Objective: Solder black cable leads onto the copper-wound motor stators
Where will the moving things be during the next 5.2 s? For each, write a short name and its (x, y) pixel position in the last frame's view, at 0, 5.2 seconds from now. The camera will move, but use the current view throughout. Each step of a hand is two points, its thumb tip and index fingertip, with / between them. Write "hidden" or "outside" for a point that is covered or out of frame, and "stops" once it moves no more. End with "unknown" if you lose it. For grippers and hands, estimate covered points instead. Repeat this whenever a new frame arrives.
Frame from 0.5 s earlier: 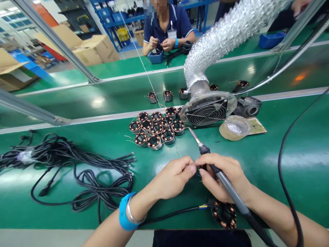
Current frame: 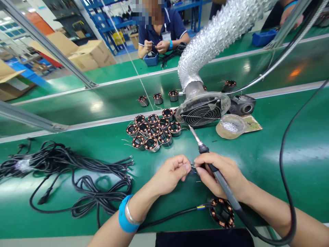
soldering iron: (217, 175) (212, 170)
coiled black cables: (100, 196) (93, 209)
left hand: (195, 164)/(187, 173) (113, 128)/(110, 125)
right hand: (201, 168)/(196, 164) (202, 174)/(198, 171)

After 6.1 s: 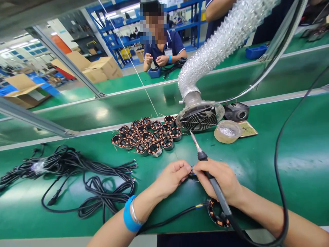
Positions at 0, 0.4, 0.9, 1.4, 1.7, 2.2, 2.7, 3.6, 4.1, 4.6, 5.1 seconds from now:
soldering iron: (212, 180) (210, 177) (215, 178) (252, 177) (251, 178) (249, 184) (248, 190) (248, 194) (249, 192) (247, 183) (214, 187)
copper-wound stator: (198, 173) (197, 171) (202, 171) (206, 168) stops
coiled black cables: (105, 194) (107, 193) (110, 196) (113, 194) (113, 192) (114, 191) (114, 191) (114, 191) (114, 190) (113, 192) (112, 192)
right hand: (199, 169)/(195, 171) (199, 169)/(193, 167) (201, 169)/(193, 164) (232, 171)/(225, 166) (229, 171)/(224, 167) (228, 179)/(221, 173) (231, 186)/(222, 177) (229, 187)/(220, 179) (231, 187)/(222, 178) (229, 176)/(232, 159) (203, 177)/(192, 175)

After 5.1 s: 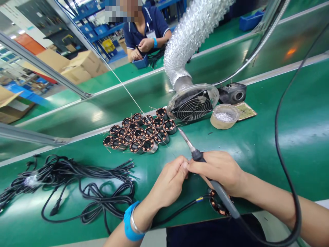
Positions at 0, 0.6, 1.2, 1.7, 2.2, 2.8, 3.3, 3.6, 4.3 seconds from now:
soldering iron: (212, 180) (215, 181) (218, 172) (259, 194) (254, 196) (258, 205) (276, 160) (256, 153) (215, 169)
right hand: (200, 171)/(188, 170) (201, 168)/(194, 168) (201, 165)/(197, 159) (235, 184)/(222, 175) (231, 187)/(219, 180) (236, 192)/(222, 182) (249, 147)/(247, 136) (235, 142)/(228, 134) (201, 165)/(195, 164)

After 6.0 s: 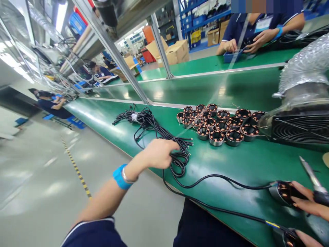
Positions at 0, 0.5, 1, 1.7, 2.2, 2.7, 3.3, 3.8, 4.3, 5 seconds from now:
soldering iron: hidden hidden hidden (250, 78) (241, 100) (313, 192) outside (302, 198) (325, 209) (318, 209)
coiled black cables: (177, 161) (164, 159) (139, 70) (186, 83) stops
copper-wound stator: hidden hidden hidden hidden (182, 112) (172, 115) (255, 172) (268, 189) (277, 196) (282, 205)
copper-wound stator: hidden hidden hidden hidden hidden (171, 107) (250, 153) stops
left hand: (171, 156)/(181, 154) (147, 160)/(153, 152) (130, 81)/(124, 76) (178, 95)/(179, 96) (177, 114)/(183, 112) (171, 112)/(170, 113) (252, 165)/(247, 156) (233, 168)/(250, 176) (252, 169)/(259, 174) (275, 183)/(271, 190)

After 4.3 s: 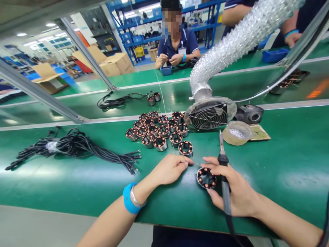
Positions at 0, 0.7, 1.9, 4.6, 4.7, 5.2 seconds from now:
bundle of black cables: (69, 145) (69, 145) (69, 145) outside outside (84, 212)
clear plastic wrap: (52, 146) (52, 146) (52, 146) outside outside (132, 200)
copper-wound stator: (206, 178) (210, 182) (219, 177) (208, 200) stops
left hand: (188, 163)/(195, 165) (202, 168)/(200, 176) (203, 194)/(199, 195) unknown
right hand: (211, 186)/(208, 173) (212, 190)/(209, 174) (219, 186)/(217, 169) outside outside (113, 178)/(131, 173)

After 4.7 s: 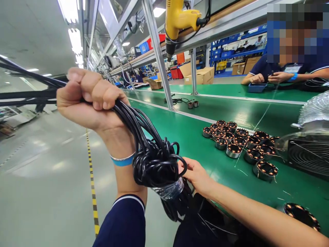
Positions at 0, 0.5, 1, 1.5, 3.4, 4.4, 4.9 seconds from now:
bundle of black cables: (154, 161) (170, 155) (187, 141) (191, 142) hidden hidden hidden
clear plastic wrap: (169, 189) (196, 169) (187, 174) (184, 172) (213, 181) (207, 178) hidden
left hand: (90, 87)/(80, 88) (105, 75)/(105, 81) (180, 68)/(175, 71) (181, 69)/(176, 75) unknown
right hand: (174, 167)/(178, 174) (236, 141)/(234, 148) (206, 148)/(207, 151) (198, 174)/(195, 178) (224, 165)/(227, 172) (220, 183)/(222, 186) unknown

